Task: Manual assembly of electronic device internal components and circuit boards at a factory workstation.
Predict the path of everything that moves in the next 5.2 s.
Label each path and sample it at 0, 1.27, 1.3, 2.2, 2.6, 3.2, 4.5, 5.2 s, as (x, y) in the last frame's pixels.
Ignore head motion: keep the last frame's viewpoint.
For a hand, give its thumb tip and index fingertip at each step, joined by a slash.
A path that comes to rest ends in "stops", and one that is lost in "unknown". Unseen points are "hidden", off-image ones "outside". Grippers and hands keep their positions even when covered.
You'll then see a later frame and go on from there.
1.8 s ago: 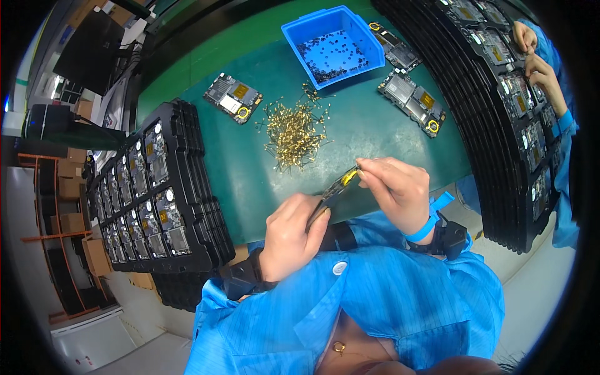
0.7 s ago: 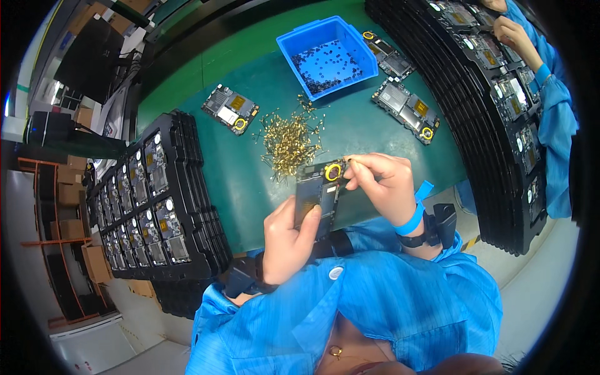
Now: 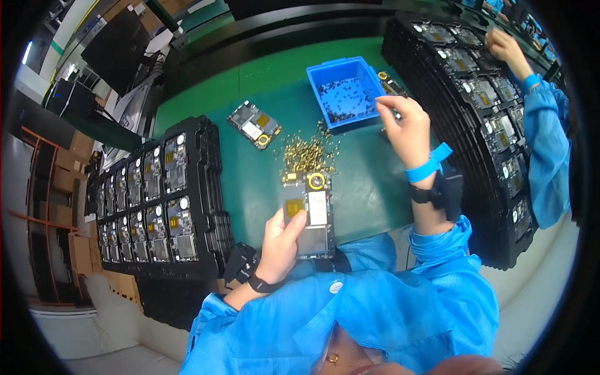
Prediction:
circuit board with yellow ring: (308, 214) (311, 202) (311, 202) (314, 206) (315, 206) (315, 208) (319, 208) (321, 207)
right hand: (382, 107)/(381, 100) (338, 214)/(341, 226) (338, 214)/(342, 226) (342, 221)/(346, 225) (342, 225)/(350, 227) (343, 230)/(350, 229) (347, 225)/(351, 231) (349, 220)/(351, 229)

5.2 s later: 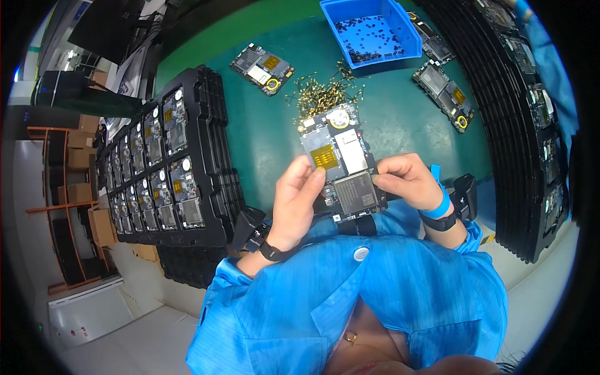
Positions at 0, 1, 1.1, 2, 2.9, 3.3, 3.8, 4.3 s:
circuit board with yellow ring: (341, 163) (344, 159) (349, 149) (331, 182) (342, 197) (350, 210) (345, 208) (344, 205)
circuit board with yellow ring: (444, 95) (444, 95) (444, 95) (444, 95) (396, 121) (256, 105) (246, 115) (246, 115)
circuit board with yellow ring: (431, 40) (431, 40) (431, 40) (431, 40) (431, 40) (431, 40) (442, 46) (446, 23)
left hand: (320, 169)/(329, 159) (324, 170)/(331, 154) (334, 176)/(335, 155) (323, 173)/(319, 159) (339, 177)/(337, 175) (356, 201)/(351, 197) (351, 199)/(345, 198) (349, 197)/(345, 193)
right hand: (375, 181)/(376, 191) (376, 178)/(376, 186) (376, 173)/(376, 181) (347, 195)/(342, 182) (394, 151)/(399, 107) (241, 113)/(270, 95) (445, 30)/(451, 18) (444, 19)/(450, 10)

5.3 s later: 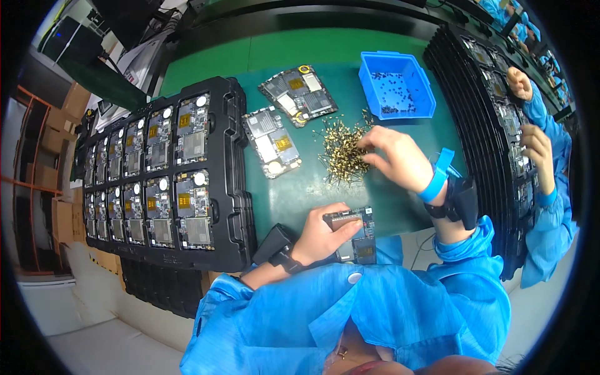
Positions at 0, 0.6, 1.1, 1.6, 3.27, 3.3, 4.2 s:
short gold-tipped cable: hidden (349, 153) (373, 190) (372, 210) stops
left hand: (360, 225)/(354, 224) (358, 215)/(352, 209) (357, 208)/(343, 183) (360, 219)/(365, 211) (364, 219)/(357, 193) (364, 220)/(356, 191) (361, 220)/(360, 205)
right hand: (367, 159)/(365, 147) (355, 154)/(356, 150) (380, 190)/(383, 180) (379, 219)/(387, 208) (376, 212)/(378, 209) (377, 213)/(379, 211) (380, 212)/(383, 207)

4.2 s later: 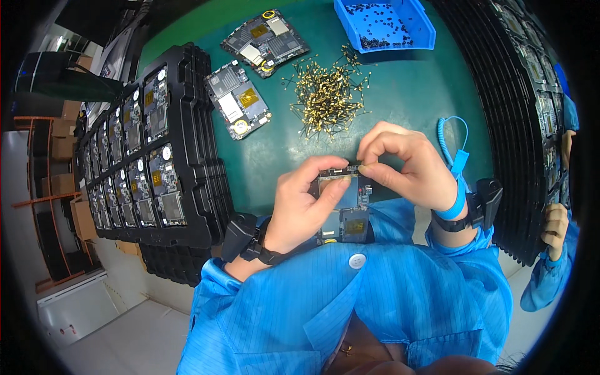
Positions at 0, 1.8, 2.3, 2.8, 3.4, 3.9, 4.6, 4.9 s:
short gold-tipped cable: (358, 168) hidden (354, 178) (354, 180) (354, 183) stops
left hand: (346, 182)/(343, 163) (347, 191)/(342, 176) (346, 191)/(344, 176) (348, 191)/(344, 176) (348, 192)/(344, 178) (347, 194)/(345, 178) (345, 195)/(342, 181) (344, 197)/(342, 183)

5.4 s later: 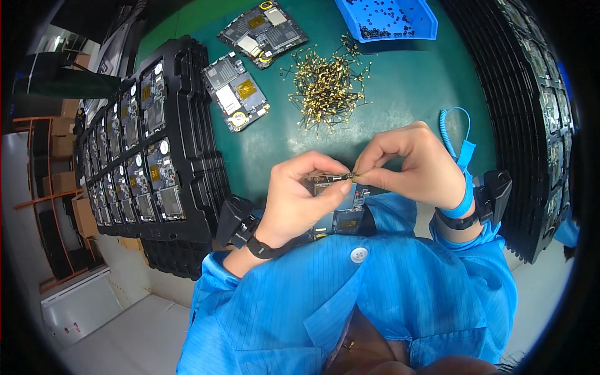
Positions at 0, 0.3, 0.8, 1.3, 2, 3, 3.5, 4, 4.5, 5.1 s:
short gold-tipped cable: (352, 176) (352, 177) (353, 179) (346, 170) (347, 166) (349, 166) (346, 166) (344, 165) (352, 154) (350, 165)
left hand: (347, 187)/(343, 173) (346, 188)/(344, 174) (346, 190)/(344, 175) (342, 182)/(337, 168) (339, 177)/(334, 162) (338, 178)/(337, 162) (337, 177)/(339, 163) (337, 176)/(336, 162) (348, 174)/(343, 155) (345, 176)/(342, 161)
right hand: (366, 175)/(366, 170) (369, 175)/(367, 173) (369, 176)/(366, 176) (362, 179)/(359, 166) (357, 169)/(355, 158) (360, 164)/(361, 162) unknown

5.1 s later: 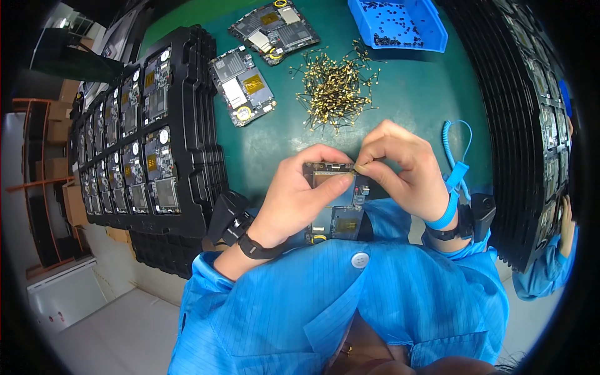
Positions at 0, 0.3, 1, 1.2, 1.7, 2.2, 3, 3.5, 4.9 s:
short gold-tipped cable: (355, 167) (355, 167) (354, 166) (354, 168) (354, 173) (353, 174) (354, 173) (356, 175) (362, 178)
left hand: (349, 178)/(346, 163) (349, 178)/(346, 162) (347, 177)/(346, 162) (343, 177)/(343, 162) (347, 185)/(347, 168) (347, 187)/(347, 168) (348, 185)/(346, 169) (352, 186)/(352, 170) (357, 189)/(357, 176)

